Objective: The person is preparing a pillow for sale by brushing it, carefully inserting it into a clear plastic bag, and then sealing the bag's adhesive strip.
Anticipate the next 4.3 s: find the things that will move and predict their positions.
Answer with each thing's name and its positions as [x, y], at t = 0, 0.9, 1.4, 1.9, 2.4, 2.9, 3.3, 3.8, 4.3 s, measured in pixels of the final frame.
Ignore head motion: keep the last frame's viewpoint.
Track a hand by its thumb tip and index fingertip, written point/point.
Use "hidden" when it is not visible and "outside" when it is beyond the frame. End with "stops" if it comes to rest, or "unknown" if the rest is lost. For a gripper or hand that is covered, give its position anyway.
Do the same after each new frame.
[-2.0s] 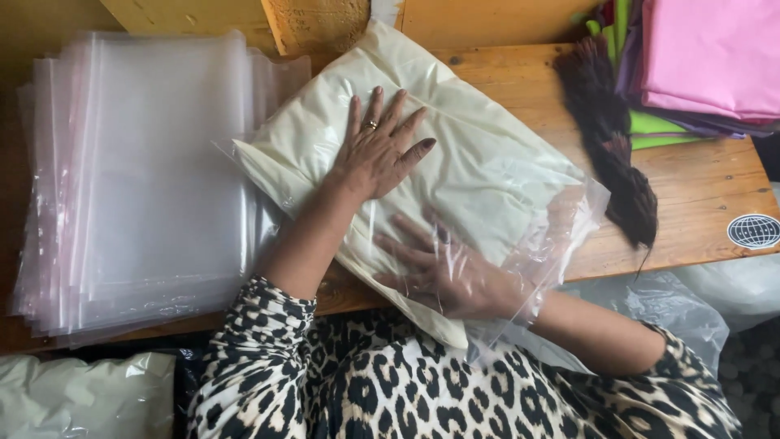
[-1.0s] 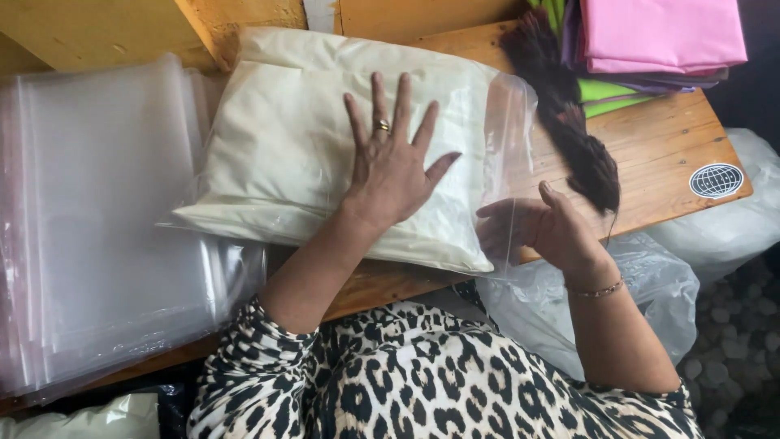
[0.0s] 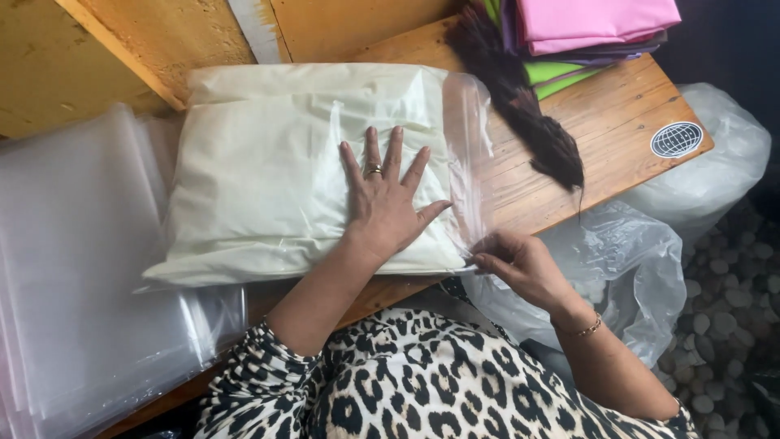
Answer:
cream pillow in clear plastic bag: [319, 173] [349, 189] [346, 186] [337, 195] [333, 184] [344, 191] [350, 195] [346, 186] [347, 182]
left hand: [450, 201]/[424, 150] [458, 115]/[442, 80] [458, 121]/[437, 93] [455, 123]/[438, 91] [444, 110]/[432, 74] [379, 34]/[378, 22] [346, 157]/[306, 119] [349, 153]/[312, 113] [351, 155]/[313, 115]
right hand: [470, 263]/[467, 253] [430, 220]/[456, 169] [432, 221]/[458, 173] [467, 86]/[468, 76] [412, 143]/[432, 97] [399, 211]/[411, 152] [396, 214]/[412, 157] [388, 195]/[403, 141] [392, 197]/[406, 143]

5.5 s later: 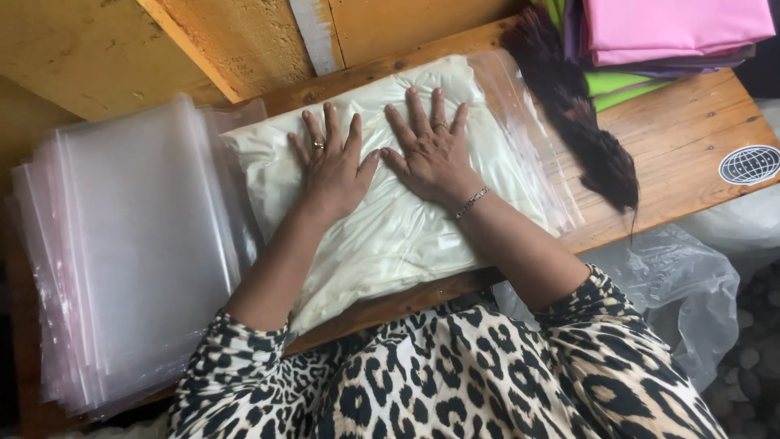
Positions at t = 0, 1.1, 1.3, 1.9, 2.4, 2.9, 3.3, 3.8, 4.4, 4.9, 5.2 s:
cream pillow in clear plastic bag: [392, 189] [394, 186] [393, 186] [397, 208] [386, 204] [380, 198] [377, 213] [379, 200] [389, 200] [388, 197] [379, 196]
dark feather duster: [573, 112] [573, 112] [573, 112] [573, 112] [573, 112] [566, 93] [453, 92] [415, 131] [437, 122] [395, 186] [532, 107]
left hand: [381, 155]/[357, 118] [443, 252]/[409, 188] [445, 255]/[411, 190] [434, 286]/[411, 217] [444, 91]/[407, 60] [364, 53]/[365, 32] [240, 60]/[285, 8] [332, 63]/[366, 37] [333, 74]/[353, 56] [355, 83]/[346, 47] [371, 90]/[366, 52]
right hand: [378, 153]/[387, 109] [378, 156]/[389, 110] [382, 152]/[398, 102] [408, 181]/[421, 134] [415, 180]/[424, 132] [571, 146]/[597, 141] [479, 209]/[463, 157] [457, 193]/[451, 177] [485, 199]/[485, 179] [461, 239]/[428, 196] [544, 169]/[544, 156]

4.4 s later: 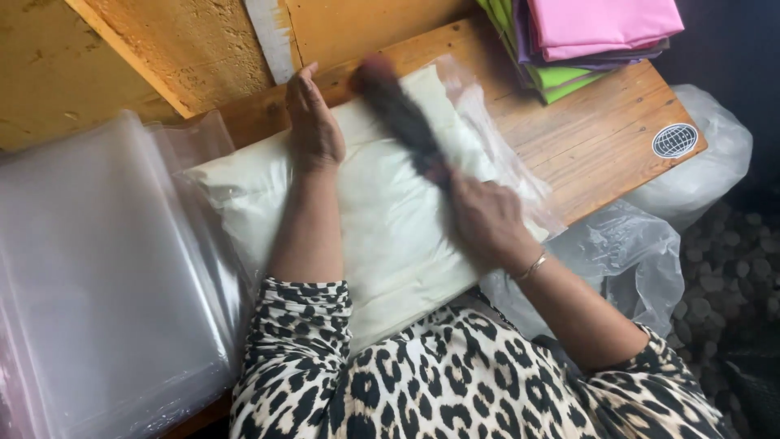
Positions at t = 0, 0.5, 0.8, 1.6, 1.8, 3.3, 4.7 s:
dark feather duster: [408, 126] [377, 192] [493, 105] [501, 109] [499, 112] [525, 105] [544, 131]
left hand: [303, 84]/[317, 65] [329, 92]/[312, 56] [347, 98]/[332, 61] [361, 102]/[342, 63] [363, 100]/[343, 63] [405, 106]/[382, 74] [424, 58]/[408, 45]
right hand: [462, 196]/[459, 177] [445, 237]/[411, 198] [510, 163]/[507, 150] [520, 162]/[523, 162] [518, 166]/[514, 165] [562, 157]/[558, 147] [445, 79]/[444, 75]

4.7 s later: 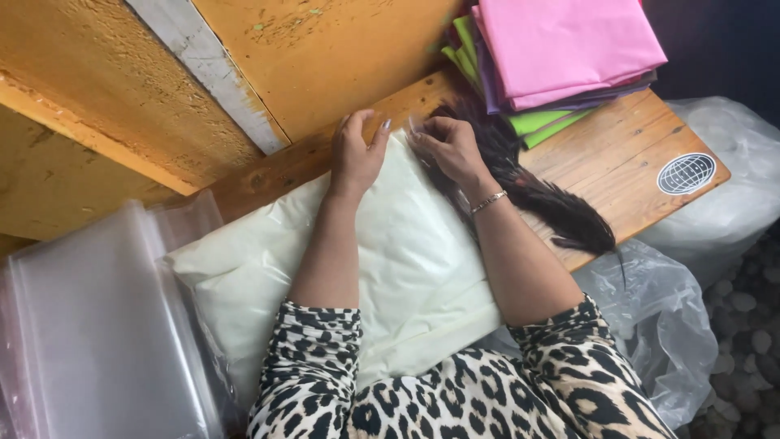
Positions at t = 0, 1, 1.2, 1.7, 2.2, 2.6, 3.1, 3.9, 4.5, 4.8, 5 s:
cream pillow in clear plastic bag: [341, 271] [331, 273] [329, 275] [327, 276] [327, 278] [328, 277] [324, 275] stops
left hand: [387, 123]/[373, 110] [400, 134]/[398, 133] [402, 135]/[401, 130] [404, 129]/[404, 128] [405, 132]/[404, 131] [403, 134]/[403, 135] [404, 133]/[406, 137] [403, 132]/[405, 133] [406, 139]/[403, 136] stops
right hand: [415, 136]/[415, 132] [407, 154]/[410, 152] [409, 148]/[412, 149] [409, 146]/[417, 141] [416, 148]/[418, 148] [412, 150]/[416, 147] [408, 148]/[411, 146] [409, 144]/[411, 143] [415, 148]/[416, 145] [420, 151]/[421, 148] [419, 154]/[421, 154]

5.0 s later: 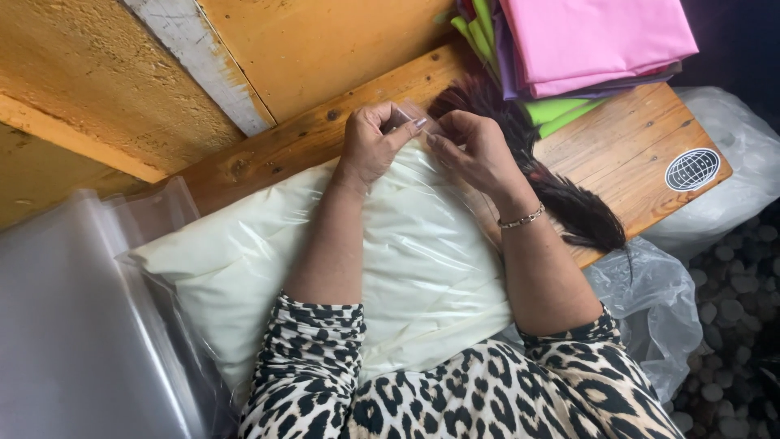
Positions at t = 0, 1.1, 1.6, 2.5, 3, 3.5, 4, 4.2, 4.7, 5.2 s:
cream pillow in clear plastic bag: [323, 278] [337, 264] [341, 269] [246, 348] [238, 346] [229, 340] [226, 338] [224, 336] [229, 340] [214, 343]
left hand: [422, 123]/[419, 126] [418, 108]/[413, 84] [345, 216]/[279, 182] [270, 250]/[224, 209] [348, 223]/[320, 183] [355, 230]/[327, 184] [334, 241]/[360, 221] [342, 235]/[358, 226] [369, 244]/[363, 211] [372, 242]/[360, 206]
right hand: [432, 141]/[433, 141] [521, 266]/[530, 273] [520, 260]/[525, 265] [436, 326]/[444, 311] [405, 275]/[407, 269] [390, 267]/[401, 268] [392, 282]/[375, 271] [394, 259]/[395, 252] [404, 249]/[405, 253] [427, 330]/[435, 321]

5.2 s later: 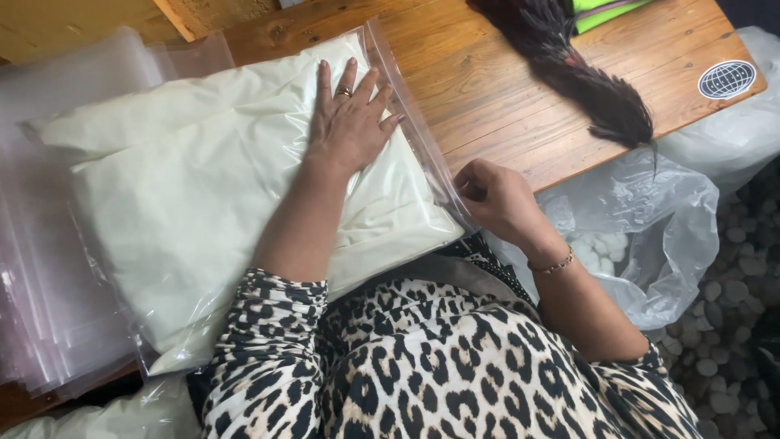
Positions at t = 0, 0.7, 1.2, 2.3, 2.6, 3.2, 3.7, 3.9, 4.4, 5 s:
right hand: [449, 200]/[458, 192] [476, 220]/[473, 221] [482, 217]/[472, 230] [465, 227]/[460, 241] [467, 225]/[475, 241] [459, 214]/[461, 229] [446, 188]/[452, 209] [441, 189]/[454, 202] [435, 159]/[438, 172] [431, 150]/[435, 159]

